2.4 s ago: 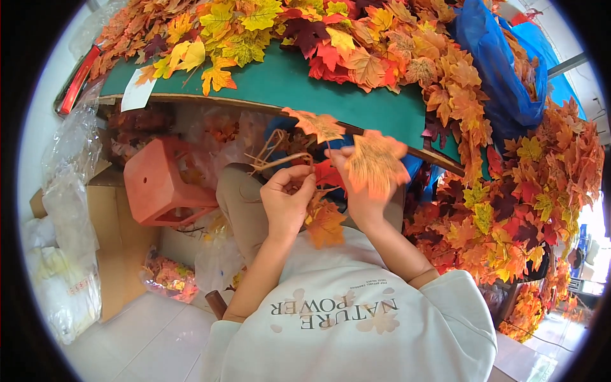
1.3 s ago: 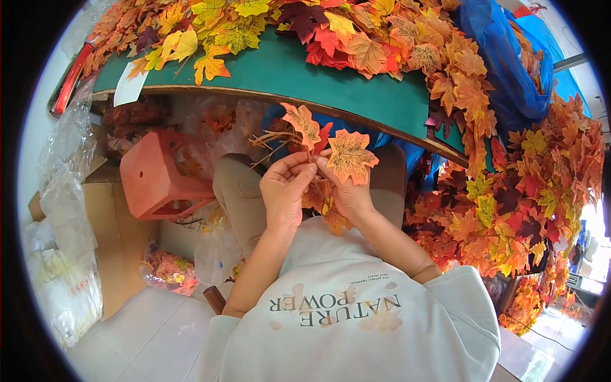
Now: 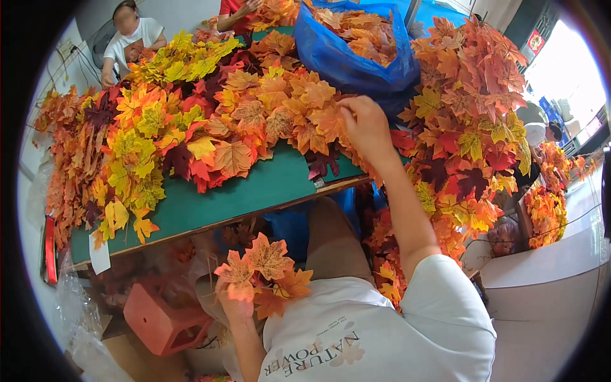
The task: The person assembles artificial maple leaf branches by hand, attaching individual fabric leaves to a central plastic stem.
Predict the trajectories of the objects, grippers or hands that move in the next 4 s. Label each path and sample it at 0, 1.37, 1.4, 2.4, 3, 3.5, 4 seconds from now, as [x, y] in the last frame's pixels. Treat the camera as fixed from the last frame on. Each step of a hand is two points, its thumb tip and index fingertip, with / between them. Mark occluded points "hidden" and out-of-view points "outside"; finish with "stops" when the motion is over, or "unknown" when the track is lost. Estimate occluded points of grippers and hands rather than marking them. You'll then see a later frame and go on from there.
plastic branch stem with maple leaves: [263, 282] [265, 297] [265, 293] [257, 294] [258, 294] [258, 294] [262, 291]
golden orange leaf pair: [330, 118] [241, 277] [239, 270] [245, 258] [246, 257] [246, 258] [249, 250]
left hand: [230, 281]/[230, 273] [250, 272]/[244, 267] [248, 272]/[243, 268] [250, 270]/[246, 264] stops
right hand: [342, 110]/[344, 104] [248, 269]/[246, 267] [245, 276]/[242, 273] [250, 257]/[249, 250] [252, 256]/[251, 250] [251, 258]/[251, 252] [252, 261]/[253, 250]

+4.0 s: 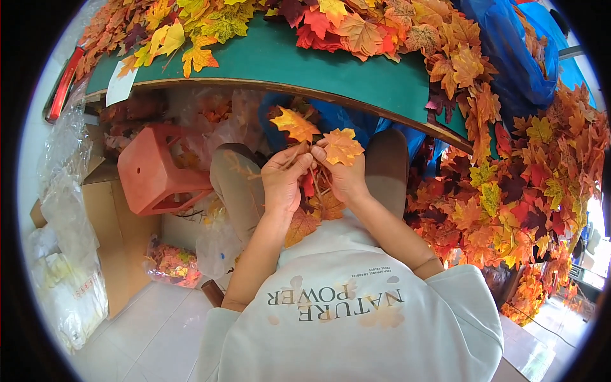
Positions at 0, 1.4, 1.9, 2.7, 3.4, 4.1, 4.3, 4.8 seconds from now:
plastic branch stem with maple leaves: [305, 189] [307, 176] [307, 170] [262, 145] [288, 171] [289, 168] [288, 166] [284, 163]
golden orange leaf pair: [318, 137] [346, 137] [339, 148] hidden hidden hidden hidden hidden
left hand: [308, 157]/[303, 146] [302, 152]/[313, 143] [290, 145]/[294, 131] [261, 147]/[271, 130] [283, 150]/[283, 140] [291, 150]/[293, 141] [289, 150]/[291, 141] unknown
right hand: [316, 150]/[322, 139] [336, 142]/[338, 129] [335, 150]/[325, 143] [362, 175]/[348, 161] [467, 101]/[464, 84] [352, 57]/[354, 17] [338, 59]/[347, 15] outside

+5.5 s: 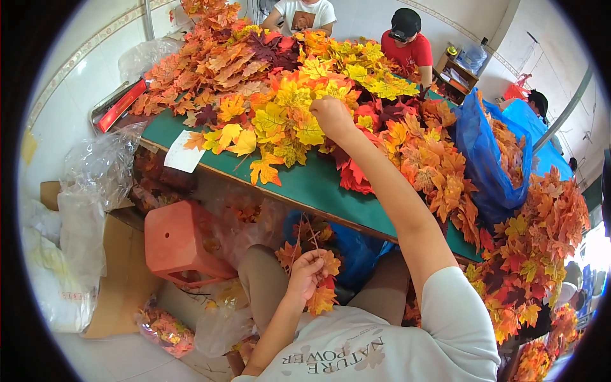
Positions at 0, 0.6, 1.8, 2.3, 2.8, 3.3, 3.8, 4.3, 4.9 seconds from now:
plastic branch stem with maple leaves: [313, 267] [309, 264] [321, 275] [324, 271] [333, 281] [332, 279] [331, 279] [327, 279] [323, 279]
yellow-green leaf pair: hidden hidden [373, 83] [341, 225] [337, 244] [336, 243] [334, 244] [339, 247] [344, 258]
left hand: [322, 258]/[324, 252] [317, 256]/[320, 250] [331, 261]/[334, 254] [329, 258]/[328, 249] [340, 266]/[335, 254] [338, 264]/[332, 253] [337, 264]/[332, 254] [333, 264]/[328, 253] [338, 268]/[335, 259]
right hand: [316, 110]/[314, 108] [296, 113]/[280, 104] [378, 94]/[379, 95] [346, 239]/[341, 235] [348, 251]/[346, 250] [347, 250]/[345, 252] [346, 252]/[341, 253] [340, 259]/[339, 258] [344, 265]/[344, 262]

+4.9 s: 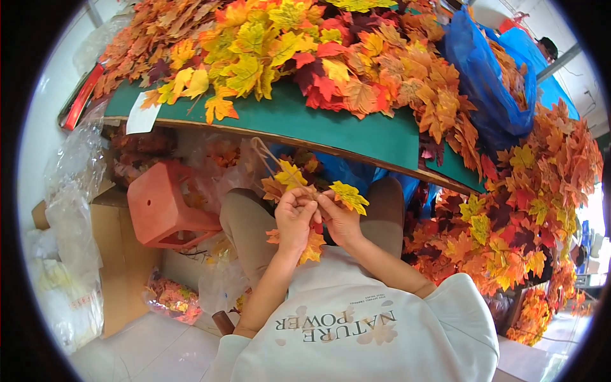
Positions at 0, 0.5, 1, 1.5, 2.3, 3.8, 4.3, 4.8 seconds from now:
plastic branch stem with maple leaves: [300, 216] [296, 212] [291, 208] [275, 202] [265, 219] [308, 215] stops
yellow-green leaf pair: [321, 188] [323, 187] [321, 178] [295, 206] [285, 238] [323, 245] [322, 245] [323, 252]
yellow leaf pair with orange tips: hidden hidden hidden hidden [251, 16] [318, 175] [310, 190] [311, 200]
left hand: [315, 201]/[311, 191] [311, 201]/[307, 192] [305, 195]/[302, 188] [274, 190]/[277, 188] [278, 204]/[273, 200] [299, 193]/[300, 190] [299, 195]/[298, 191] [308, 210]/[307, 194]
right hand: [322, 196]/[322, 193] [316, 203]/[317, 200] [314, 196]/[316, 183] [262, 139]/[252, 134] [248, 27]/[245, 27] [313, 187]/[314, 182] [308, 195]/[310, 188] [317, 205]/[311, 184]

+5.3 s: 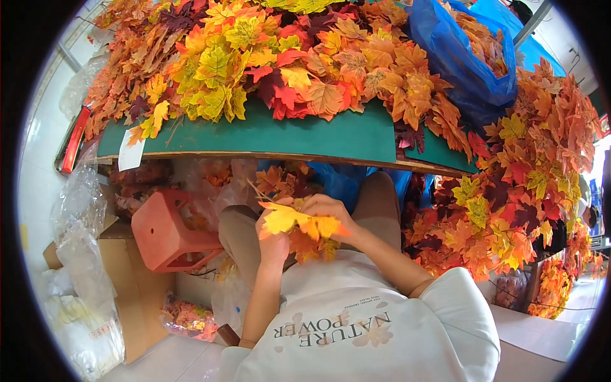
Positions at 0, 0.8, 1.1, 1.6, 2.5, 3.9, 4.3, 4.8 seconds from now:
plastic branch stem with maple leaves: [298, 224] [289, 216] [287, 217] [285, 219] [291, 229] [280, 214] [274, 211] [294, 204]
yellow-green leaf pair: [323, 248] [314, 231] [310, 232] [309, 234] [313, 246] hidden hidden hidden
yellow leaf pair with orange tips: [302, 222] [302, 204] [303, 205] [296, 200] hidden hidden hidden hidden
orange dark-veined leaf pair: hidden hidden [334, 70] [366, 30] [293, 177] [297, 189] [280, 186] [304, 187]
left hand: [290, 214]/[289, 201] [285, 208]/[278, 200] [287, 212]/[281, 199] [280, 204]/[275, 194] [285, 206]/[279, 196] [286, 209]/[279, 196] [294, 211]/[289, 200] [271, 202]/[273, 198]
right hand: [313, 219]/[306, 215] [341, 83]/[336, 79] [341, 73]/[335, 68] [354, 37]/[357, 33] [293, 188]/[294, 183] [300, 246]/[297, 237] [288, 190]/[288, 179] [298, 212]/[285, 196]

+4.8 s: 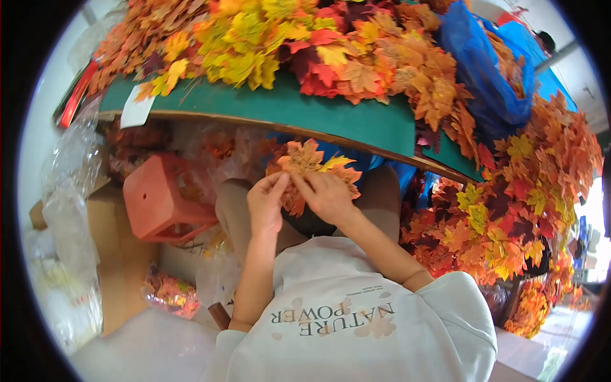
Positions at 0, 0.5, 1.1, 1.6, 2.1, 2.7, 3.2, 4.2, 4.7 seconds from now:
plastic branch stem with maple leaves: [307, 181] [308, 187] [299, 188] [295, 186] [294, 186] [299, 195] [297, 193] stops
orange dark-veined leaf pair: [320, 166] [320, 183] [308, 192] [308, 194] [312, 193] [317, 223] stops
red and maroon leaf pair: [304, 53] [304, 53] [304, 53] [296, 62] [366, 89] [321, 149] [321, 149] [318, 151] [316, 154]
left hand: [283, 177]/[285, 173] [285, 184]/[286, 182] [283, 182]/[283, 180] [288, 182]/[287, 180] [290, 180]/[288, 177] [305, 187]/[301, 183] unknown
right hand: [309, 190]/[299, 172] [306, 200]/[301, 185] [315, 43]/[304, 31] [309, 45]/[308, 44] [336, 105]/[337, 100] [312, 171]/[313, 170] [312, 170]/[312, 168] [308, 174]/[306, 175] [309, 179]/[307, 183]

